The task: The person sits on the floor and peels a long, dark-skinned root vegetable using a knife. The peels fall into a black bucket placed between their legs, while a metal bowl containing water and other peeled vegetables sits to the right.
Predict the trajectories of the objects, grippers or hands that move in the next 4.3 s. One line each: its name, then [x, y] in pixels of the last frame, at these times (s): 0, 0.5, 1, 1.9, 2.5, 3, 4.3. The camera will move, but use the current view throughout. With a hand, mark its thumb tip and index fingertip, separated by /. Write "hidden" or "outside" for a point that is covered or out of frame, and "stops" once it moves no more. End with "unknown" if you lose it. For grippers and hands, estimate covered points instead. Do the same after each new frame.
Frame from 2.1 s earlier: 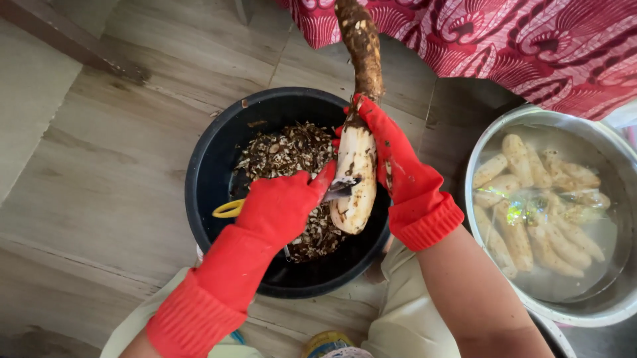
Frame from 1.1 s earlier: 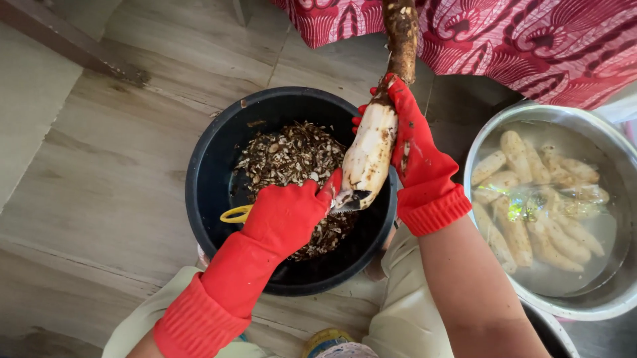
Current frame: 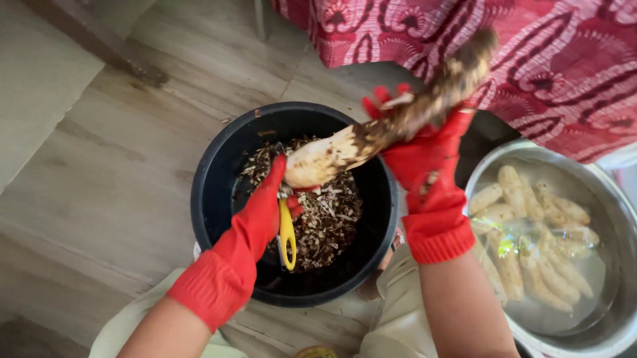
long dark-skinned root vegetable: [386, 129] [359, 150] [349, 153] [356, 155] [339, 183] [315, 210] [319, 205]
yellow-handled peeling knife: [285, 211] [271, 198] hidden hidden [272, 232] [294, 234] [293, 208]
left hand: [284, 151]/[293, 176] [257, 147]/[267, 160] [311, 191]/[312, 195] [332, 199]/[323, 190] [284, 215]/[273, 203] [297, 223]/[297, 230] [298, 194]/[291, 208]
right hand: [475, 114]/[410, 89] [431, 113]/[409, 117] [413, 129]/[402, 139] [407, 129]/[398, 138] [359, 164]/[353, 173] [341, 211]/[338, 219] [354, 217]/[351, 222]

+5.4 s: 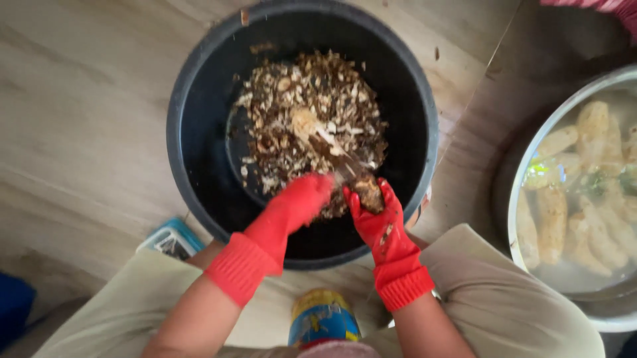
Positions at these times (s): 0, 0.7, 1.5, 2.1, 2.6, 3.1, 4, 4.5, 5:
long dark-skinned root vegetable: [336, 156] [336, 153] [336, 152] [339, 144] [340, 141] [341, 139] [339, 138] [338, 135] [338, 142]
yellow-handled peeling knife: [326, 183] [304, 143] [305, 150] [324, 168] [337, 169] [342, 175] [326, 153] [343, 161] [341, 168]
left hand: [334, 176]/[329, 202] [306, 133]/[298, 147] [305, 142]/[300, 165] [325, 159]/[327, 190] [340, 159]/[340, 180] [341, 166]/[343, 193] [332, 147]/[324, 164] [351, 156]/[342, 175] [347, 160]/[343, 185]
right hand: [374, 177]/[365, 183] [378, 178]/[367, 180] [378, 172]/[368, 176] [384, 172]/[377, 176] [389, 165]/[378, 169] [349, 184]/[392, 169] [371, 175]/[386, 162] [383, 165]/[379, 165] [346, 184]/[379, 168]

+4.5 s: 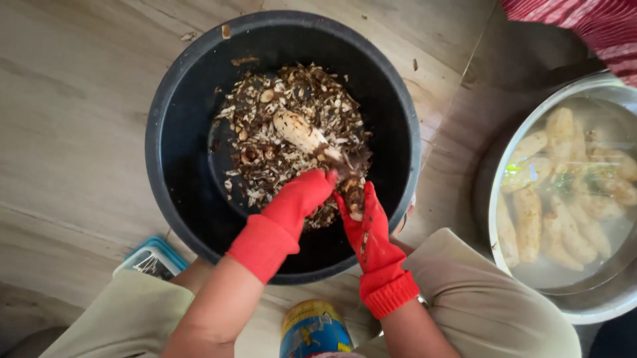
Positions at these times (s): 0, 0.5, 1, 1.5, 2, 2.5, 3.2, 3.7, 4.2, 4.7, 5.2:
yellow-handled peeling knife: [330, 177] [329, 184] [306, 166] [299, 151] [303, 152] [317, 167] [325, 185] [316, 165] [325, 178] [339, 175] [346, 189]
left hand: [339, 172]/[330, 190] [334, 176]/[331, 200] [319, 160]/[320, 188] [306, 151]/[293, 163] [303, 151]/[291, 159] [323, 164]/[310, 177] [323, 178]/[324, 212] [324, 166]/[318, 190] [327, 177]/[328, 195] [353, 173]/[355, 179] [347, 186]/[342, 197]
right hand: [370, 179]/[366, 178] [334, 198]/[366, 181] [373, 175]/[359, 180] [366, 176]/[353, 183] [365, 172]/[354, 186] [327, 194]/[349, 180] [328, 196]/[353, 185] [347, 182]/[350, 179] [324, 191]/[346, 180] [341, 187]/[375, 159] [360, 172]/[365, 153]

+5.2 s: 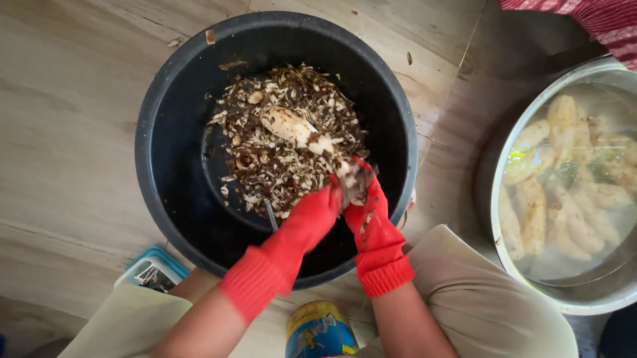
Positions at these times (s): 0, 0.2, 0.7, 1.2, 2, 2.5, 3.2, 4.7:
long dark-skinned root vegetable: [320, 143] [319, 145] [317, 149] [315, 146] [315, 146] [312, 147] [312, 146] [303, 149]
yellow-handled peeling knife: [340, 192] [325, 172] [311, 160] [312, 166] [314, 167] [328, 202] [318, 182] [298, 176]
left hand: [341, 189]/[337, 200] [329, 169]/[325, 180] [309, 156]/[301, 163] [321, 165]/[315, 176] [313, 163]/[309, 176] [328, 193]/[330, 217] [314, 177]/[315, 195] [300, 181]/[293, 198]
right hand: [353, 175]/[358, 155] [351, 179]/[356, 161] [345, 178]/[348, 165] [346, 172]/[345, 165] [359, 167]/[346, 172] [357, 170]/[343, 168] [353, 173]/[336, 180] [339, 179]/[326, 198]

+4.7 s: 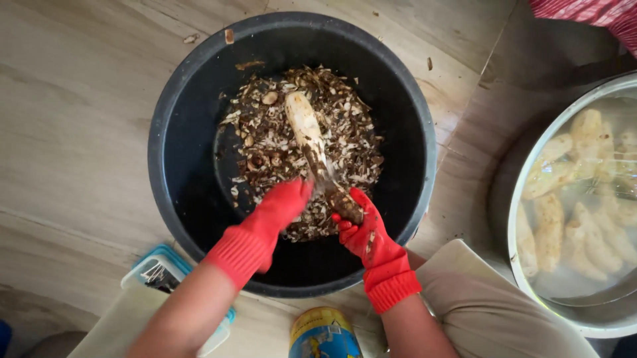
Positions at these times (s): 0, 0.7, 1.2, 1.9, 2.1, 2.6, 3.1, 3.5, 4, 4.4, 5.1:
long dark-skinned root vegetable: [317, 156] [319, 154] [320, 154] [320, 161] [322, 159] [328, 156] [329, 156] [336, 152] [331, 153] [327, 159] [329, 160]
yellow-handled peeling knife: [311, 184] [312, 179] [319, 197] [299, 137] [305, 138] [311, 131] [310, 136] [319, 146] [325, 178] [316, 168] [321, 182]
left hand: [313, 190]/[304, 206] [315, 176]/[304, 198] [316, 193]/[309, 210] [294, 124]/[284, 130] [314, 141]/[305, 153] [314, 127]/[305, 139] [312, 131]/[301, 133] [320, 140]/[315, 157] [323, 170]/[323, 187] [315, 165]/[314, 181] [324, 183]/[316, 200]
right hand: [352, 188]/[338, 208] [355, 190]/[343, 212] [357, 194]/[349, 216] [356, 196]/[348, 219] [358, 195]/[351, 219] [358, 185]/[361, 215] [361, 190]/[362, 212] [366, 191]/[360, 207] [316, 198]/[335, 187] [350, 180]/[340, 186] [353, 192]/[340, 196]

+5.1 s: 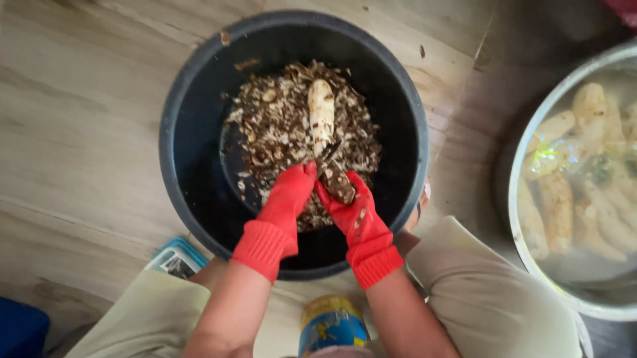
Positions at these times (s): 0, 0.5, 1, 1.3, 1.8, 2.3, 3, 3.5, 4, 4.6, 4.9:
long dark-skinned root vegetable: [323, 144] [325, 144] [327, 143] [330, 143] [329, 143] [326, 143] [321, 142] [328, 146] [329, 146] [340, 140] [343, 142]
yellow-handled peeling knife: [316, 164] [315, 162] [318, 158] [335, 210] [337, 214] [327, 210] [304, 166] [324, 168] [317, 152] [324, 144] [335, 147]
left hand: [317, 164]/[313, 182] [321, 159]/[313, 172] [326, 160]/[314, 168] [336, 195]/[329, 215] [336, 199]/[328, 218] [323, 197]/[319, 210] [303, 170]/[313, 191] [326, 158]/[314, 169] [313, 149]/[304, 166] [319, 140]/[315, 160] [332, 143]/[326, 157]
right hand: [347, 173]/[336, 179] [352, 171]/[339, 173] [356, 174]/[346, 176] [356, 177]/[347, 178] [359, 177]/[352, 177] [352, 167]/[338, 171] [351, 165]/[332, 171] [352, 158]/[335, 170] [351, 156]/[331, 158] [364, 156]/[345, 163] [366, 158]/[347, 167]

